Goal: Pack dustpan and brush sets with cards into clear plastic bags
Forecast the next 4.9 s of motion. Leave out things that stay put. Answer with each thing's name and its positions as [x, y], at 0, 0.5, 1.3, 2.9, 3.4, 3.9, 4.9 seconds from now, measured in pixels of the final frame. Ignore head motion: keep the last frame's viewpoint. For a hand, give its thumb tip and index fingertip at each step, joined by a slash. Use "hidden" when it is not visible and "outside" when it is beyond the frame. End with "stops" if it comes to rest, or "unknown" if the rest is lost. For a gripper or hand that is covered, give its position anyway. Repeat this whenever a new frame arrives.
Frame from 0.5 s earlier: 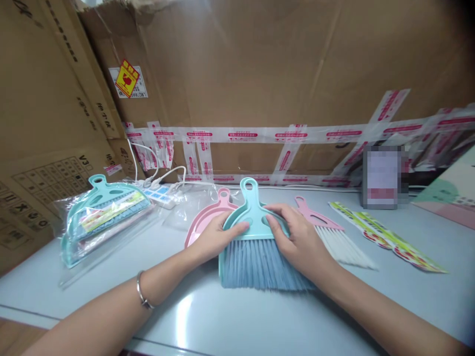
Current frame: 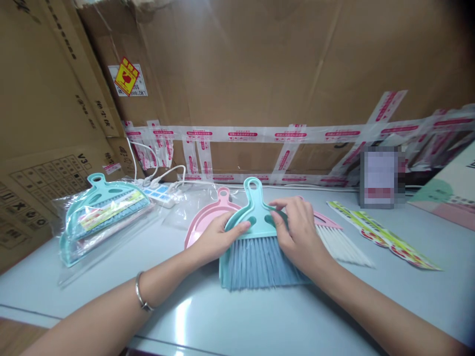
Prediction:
teal dustpan: [260, 247] [262, 255] [259, 260] [262, 264] [260, 260] [259, 247] hidden
teal brush with blue bristles: [259, 243] [258, 247] [256, 251] [261, 257] [259, 254] [256, 241] hidden
yellow-green label card: [396, 242] [396, 242] [396, 242] [398, 245] [384, 235] [367, 188] [264, 219]
left hand: [250, 222]/[250, 219] [245, 218]/[247, 229] [244, 221]/[240, 236] [246, 224]/[240, 241] [245, 223]/[239, 239] [240, 214]/[242, 226] unknown
right hand: [274, 213]/[267, 209] [264, 214]/[266, 231] [260, 220]/[265, 234] [378, 219]/[402, 222] [370, 230]/[384, 225] [352, 180]/[352, 182] [263, 213]/[274, 216]

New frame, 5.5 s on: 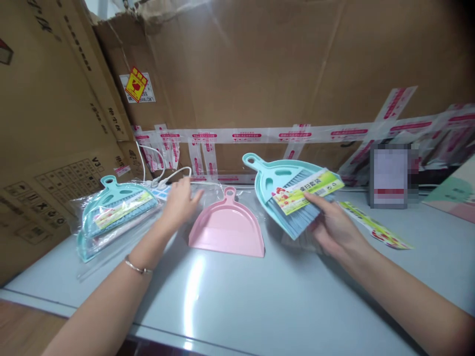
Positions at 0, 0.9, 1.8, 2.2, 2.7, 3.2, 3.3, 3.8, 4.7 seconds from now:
teal dustpan: [291, 190] [320, 174] [303, 191] [290, 228] [253, 234] [253, 226] [260, 216] [274, 199] [258, 202]
teal brush with blue bristles: [287, 185] [318, 168] [297, 187] [281, 225] [248, 226] [249, 215] [255, 209] [269, 195] [255, 198]
yellow-green label card: [308, 191] [352, 172] [329, 184] [294, 215] [264, 233] [265, 233] [269, 225] [282, 213] [261, 212]
clear plastic bag: [202, 201] [234, 219] [218, 203] [224, 218] [223, 202] [242, 204] [251, 201] [267, 192] [257, 194]
left hand: [203, 192]/[196, 185] [202, 186]/[199, 182] [197, 187]/[199, 189] [216, 209]/[216, 207] [235, 211]/[236, 213] [247, 223]/[248, 223] [250, 226]/[253, 224] [218, 196]/[205, 182] [246, 217]/[239, 202]
right hand: [300, 195]/[303, 186] [336, 179]/[335, 166] [319, 190]/[310, 176] [292, 213]/[289, 204] [264, 227]/[262, 220] [265, 228]/[264, 216] [269, 223]/[269, 210] [282, 213]/[286, 200] [285, 203]/[295, 198]

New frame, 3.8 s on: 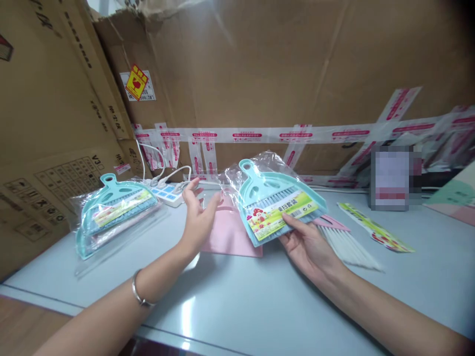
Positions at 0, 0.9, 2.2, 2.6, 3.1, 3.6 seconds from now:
teal dustpan: [273, 200] [257, 202] [261, 207] [255, 201] stops
teal brush with blue bristles: [269, 196] [254, 198] [258, 203] [251, 197] stops
yellow-green label card: [281, 214] [260, 212] [256, 206] [251, 200] [258, 201] [250, 200]
clear plastic bag: [266, 192] [256, 194] [260, 203] [255, 199] [261, 205] [258, 201]
left hand: [217, 195]/[204, 182] [244, 217]/[238, 202] [237, 207]/[233, 216] [245, 219]/[245, 205] [247, 221]/[236, 203] [236, 207]/[237, 214]
right hand: [281, 214]/[286, 201] [284, 203]/[295, 199] [283, 219]/[270, 201] [275, 215]/[275, 217] [280, 211]/[284, 223] [271, 230]/[278, 197]

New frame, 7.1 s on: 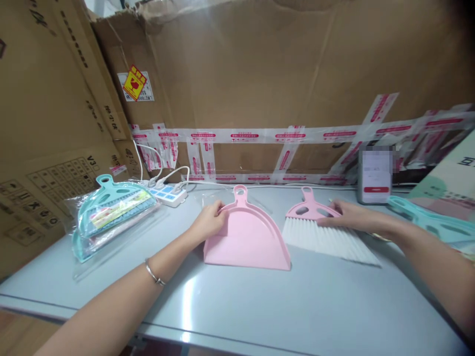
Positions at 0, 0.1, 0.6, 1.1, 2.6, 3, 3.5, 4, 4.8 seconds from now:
pink dustpan: [245, 237] [248, 241] [237, 237] [259, 240] [287, 281] [286, 276] [266, 241] [258, 229] [255, 211]
pink brush with white bristles: [318, 224] [319, 221] [265, 234] [264, 235] [284, 266] [282, 262] [262, 233] [255, 222] [250, 204]
yellow-green label card: [380, 236] [380, 236] [380, 236] [380, 236] [380, 236] [380, 236] [360, 216] [343, 198] [267, 215]
left hand: [225, 209]/[227, 213] [229, 211]/[231, 214] [237, 203]/[244, 210] [256, 219]/[254, 213] [263, 235]/[256, 241] [263, 229]/[255, 238] [246, 212]/[238, 219] [235, 205]/[235, 208] [231, 198]/[235, 200]
right hand: [320, 191]/[331, 200] [327, 186]/[329, 197] [274, 208]/[277, 212] [273, 213]/[274, 211] [266, 223]/[264, 227] [273, 214]/[274, 221] unknown

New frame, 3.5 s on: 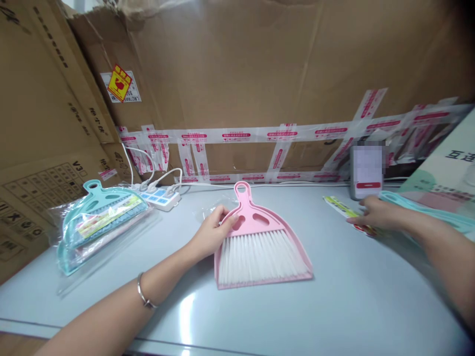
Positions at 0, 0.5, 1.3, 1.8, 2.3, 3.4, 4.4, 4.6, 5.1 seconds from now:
pink dustpan: [258, 245] [251, 233] [247, 214] [248, 212] [258, 217] [289, 219] [308, 203] [299, 218] [272, 223]
pink brush with white bristles: [254, 236] [247, 225] [242, 207] [244, 205] [254, 210] [278, 213] [295, 198] [287, 214] [264, 216]
yellow-green label card: [342, 207] [334, 198] [257, 219] [259, 221] [264, 224] [289, 211] [317, 194] [299, 207] [279, 215]
clear plastic bag: [217, 211] [217, 211] [217, 211] [217, 211] [217, 211] [201, 217] [227, 231] [221, 228] [222, 202]
left hand: [237, 215]/[229, 223] [227, 208]/[227, 211] [221, 201]/[226, 203] [242, 216]/[229, 200] [247, 221]/[234, 200] [215, 231]/[216, 233] [222, 226]/[220, 229] [221, 223]/[219, 227] [238, 225]/[239, 228]

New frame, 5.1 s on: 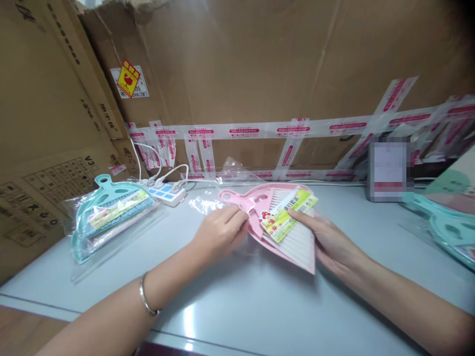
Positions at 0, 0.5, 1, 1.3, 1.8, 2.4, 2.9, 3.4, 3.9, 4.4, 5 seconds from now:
pink dustpan: [281, 222] [267, 231] [284, 207] [274, 210] [262, 209] [265, 216] [266, 204] [264, 197] [264, 192] [261, 193] [262, 199]
pink brush with white bristles: [272, 215] [260, 218] [278, 199] [269, 202] [259, 202] [261, 208] [263, 195] [260, 190] [259, 186] [258, 186] [260, 194]
yellow-green label card: [288, 214] [276, 240] [292, 219] [280, 225] [265, 222] [263, 217] [264, 207] [266, 200] [265, 200] [258, 200] [261, 213]
clear plastic bag: [229, 198] [251, 208] [272, 192] [269, 198] [260, 196] [265, 208] [266, 199] [266, 202] [265, 194] [261, 192] [263, 198]
left hand: [245, 223]/[245, 225] [258, 240]/[264, 242] [223, 194]/[216, 189] [269, 230]/[251, 208] [252, 217]/[241, 202] [245, 211]/[240, 205] [253, 223]/[248, 207] [251, 217]/[240, 197] [246, 213]/[244, 212] [237, 205]/[231, 217] [244, 212]/[220, 185]
right hand: [286, 212]/[283, 202] [273, 227]/[269, 212] [291, 213]/[293, 197] [280, 218]/[280, 202] [287, 211]/[289, 209] [284, 218]/[275, 215] [289, 221]/[275, 201] [287, 210]/[288, 221] [287, 213]/[285, 225] [303, 224]/[295, 188] [287, 213]/[281, 204]

